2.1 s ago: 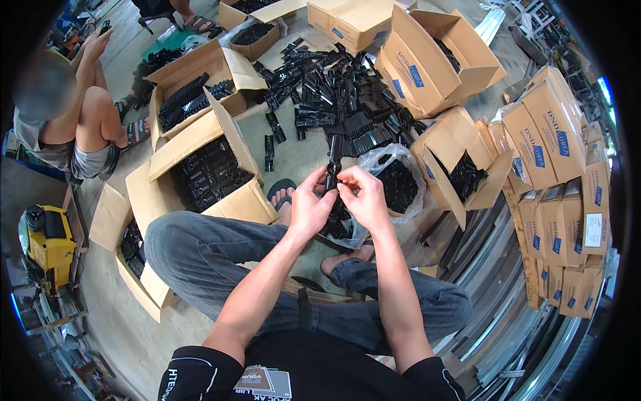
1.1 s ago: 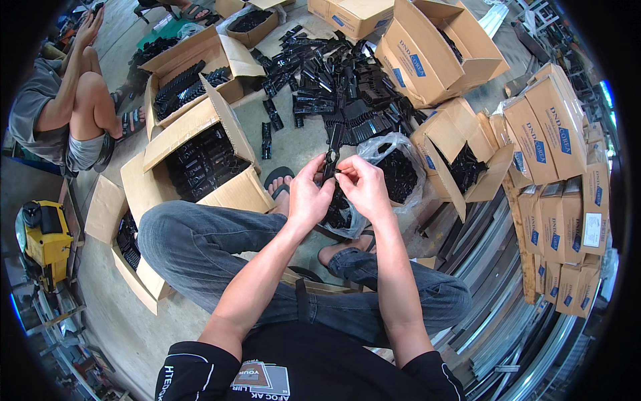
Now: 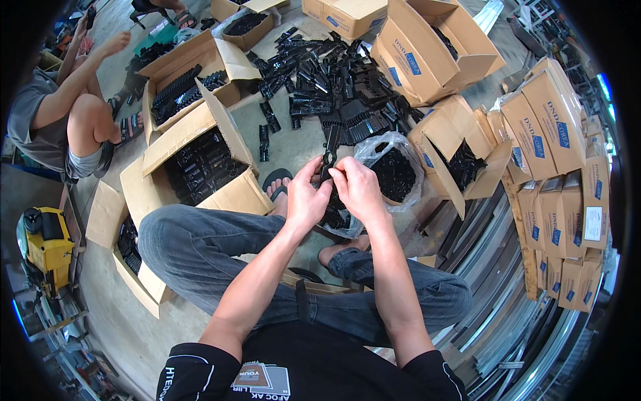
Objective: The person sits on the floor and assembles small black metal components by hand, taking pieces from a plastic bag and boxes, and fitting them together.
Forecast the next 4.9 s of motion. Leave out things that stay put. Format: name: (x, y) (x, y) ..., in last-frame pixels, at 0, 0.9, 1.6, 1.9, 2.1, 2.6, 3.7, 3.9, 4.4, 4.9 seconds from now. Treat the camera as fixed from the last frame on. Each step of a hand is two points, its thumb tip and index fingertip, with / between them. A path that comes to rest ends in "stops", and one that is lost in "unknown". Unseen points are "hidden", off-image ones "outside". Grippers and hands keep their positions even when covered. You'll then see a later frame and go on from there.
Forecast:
black metal hinge assembly: (329, 157) (328, 158) (327, 156) (327, 155) (330, 158) (327, 157) (334, 157) (335, 158) (333, 158) (122, 124)
left hand: (328, 181)/(319, 157) (329, 181)/(318, 158) (328, 179)/(317, 156) (327, 178)/(317, 155) (328, 180)/(317, 157) (327, 180)/(317, 157) (335, 178)/(331, 159) (337, 179)/(331, 159) (334, 180)/(327, 157) (132, 164)/(122, 131)
right hand: (334, 170)/(342, 169) (335, 168)/(343, 170) (332, 169)/(340, 169) (333, 166)/(340, 168) (335, 172)/(342, 170) (333, 167)/(339, 171) (338, 171)/(346, 170) (336, 169)/(344, 169) (334, 166)/(345, 171) (356, 160)/(358, 167)

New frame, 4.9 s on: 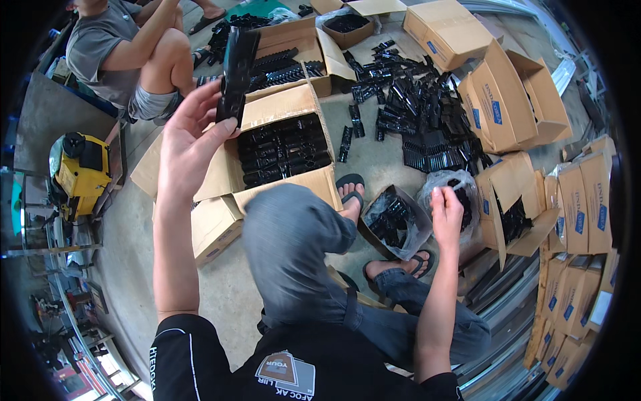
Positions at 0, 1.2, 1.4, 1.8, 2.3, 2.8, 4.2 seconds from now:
black metal hinge assembly: (235, 78) (298, 157) (302, 163) (304, 168) (304, 157) (307, 154) hidden
left hand: (237, 123)/(231, 85) (306, 163)/(293, 151) (304, 165)/(284, 163) (304, 168)/(293, 171) (306, 160)/(294, 144) (310, 152)/(300, 151) (334, 93)/(334, 76)
right hand: (438, 190)/(435, 197) (406, 214)/(407, 223) (408, 216)/(410, 224) (396, 220)/(399, 226) (400, 222)/(402, 228) (399, 224)/(403, 230) (395, 220)/(401, 223)

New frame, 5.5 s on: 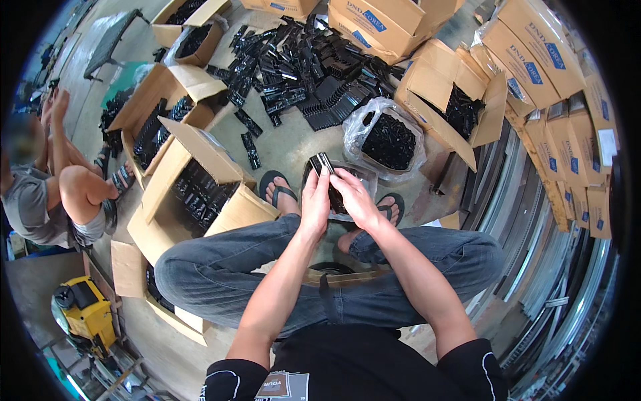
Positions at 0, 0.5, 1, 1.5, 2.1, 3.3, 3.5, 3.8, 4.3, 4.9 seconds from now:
black metal hinge half: (322, 175) (318, 177) (327, 174) (318, 176) (328, 173) (324, 173) (323, 174) (325, 178) (325, 179) (328, 193)
black metal hinge half: (330, 174) (326, 176) (335, 175) (348, 171) (332, 173) (332, 171) (330, 172) (330, 177) (328, 179) (329, 193)
left hand: (323, 171)/(332, 170) (312, 170)/(325, 170) (327, 169)/(331, 165) (313, 161)/(326, 163) (323, 167)/(330, 166) (321, 172)/(330, 168) (319, 171)/(329, 169) (321, 171)/(330, 170) (317, 171)/(330, 171) (314, 174)/(330, 176)
right hand: (332, 179)/(321, 177) (329, 180)/(333, 171) (335, 173)/(338, 166) (347, 162)/(341, 165) (334, 174)/(331, 170) (333, 174)/(334, 166) (333, 175)/(332, 168) (333, 175)/(333, 171) (329, 171)/(333, 169) (378, 154)/(380, 149)

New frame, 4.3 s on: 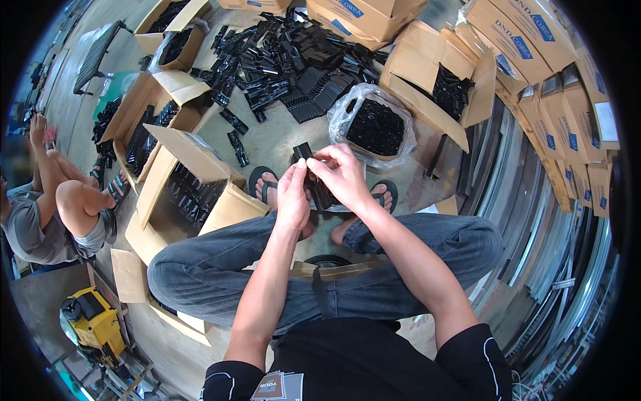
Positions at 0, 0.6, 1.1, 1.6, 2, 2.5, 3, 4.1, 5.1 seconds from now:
black metal hinge half: (309, 170) (312, 184) (304, 184) (307, 185) (307, 183) (309, 179) (317, 174) (318, 168) (317, 167)
black metal hinge half: (311, 170) (314, 184) (306, 184) (309, 185) (310, 183) (311, 179) (319, 174) (320, 168) (320, 168)
left hand: (299, 163)/(313, 161) (296, 166)/(314, 166) (285, 167)/(307, 165) (289, 169)/(310, 166) (288, 166)/(310, 164) (294, 162)/(311, 160) (313, 166)/(317, 160) (322, 169)/(314, 161) (323, 169)/(311, 159)
right hand: (312, 162)/(316, 159) (367, 140)/(368, 136) (370, 142)/(372, 133) (369, 143)/(371, 139) (369, 131)/(371, 126) (324, 152)/(328, 149) (327, 163)/(327, 161) (336, 160)/(330, 158) (334, 161)/(329, 158)

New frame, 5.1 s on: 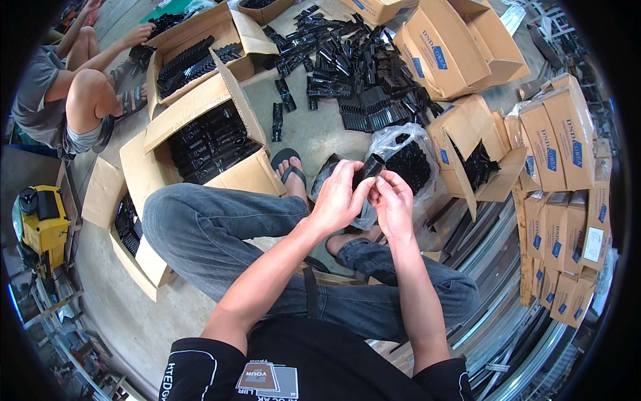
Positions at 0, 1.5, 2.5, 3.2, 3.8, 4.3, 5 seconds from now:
black metal hinge half: (363, 177) (346, 184) (336, 171) (343, 159) stops
black metal hinge half: (365, 178) (347, 184) (338, 172) (345, 159) stops
left hand: (370, 182)/(360, 167) (353, 180)/(353, 173) (342, 176)/(338, 158) (350, 168)/(341, 147) stops
right hand: (379, 179)/(375, 175) (372, 173)/(367, 180) (347, 185)/(351, 183) (355, 157)/(360, 154) (356, 159)/(360, 154) (356, 158)/(361, 154) (357, 157)/(363, 161)

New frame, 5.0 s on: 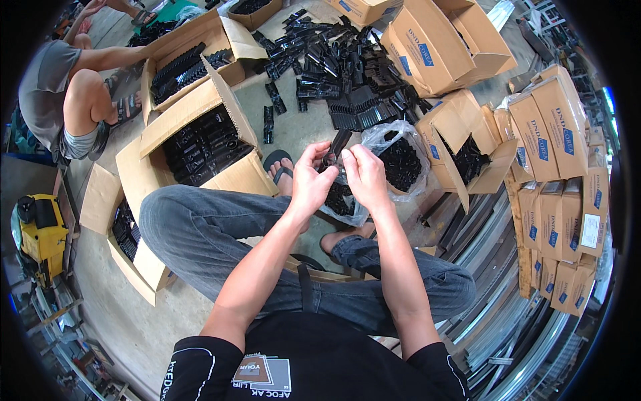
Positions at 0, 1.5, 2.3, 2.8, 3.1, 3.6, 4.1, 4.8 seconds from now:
black metal hinge half: (333, 154) (333, 154) (334, 156) (313, 145) (307, 141) (305, 136) (311, 40) (366, 69)
black metal hinge half: (335, 154) (335, 154) (336, 156) (315, 145) (310, 141) (308, 137) (314, 42) (367, 71)
left hand: (336, 168)/(330, 144) (338, 166)/(331, 145) (339, 165)/(334, 148) (314, 142)/(311, 134) (295, 130)/(308, 129) (309, 115)/(316, 117) (316, 3)/(334, 21) (383, 46)/(378, 61)
right hand: (345, 153)/(351, 157) (347, 146)/(352, 159) (345, 149)/(350, 154) (400, 136)/(351, 136) (403, 144)/(348, 136) (420, 150)/(417, 140) (463, 188)/(459, 202) (459, 203)/(459, 203)

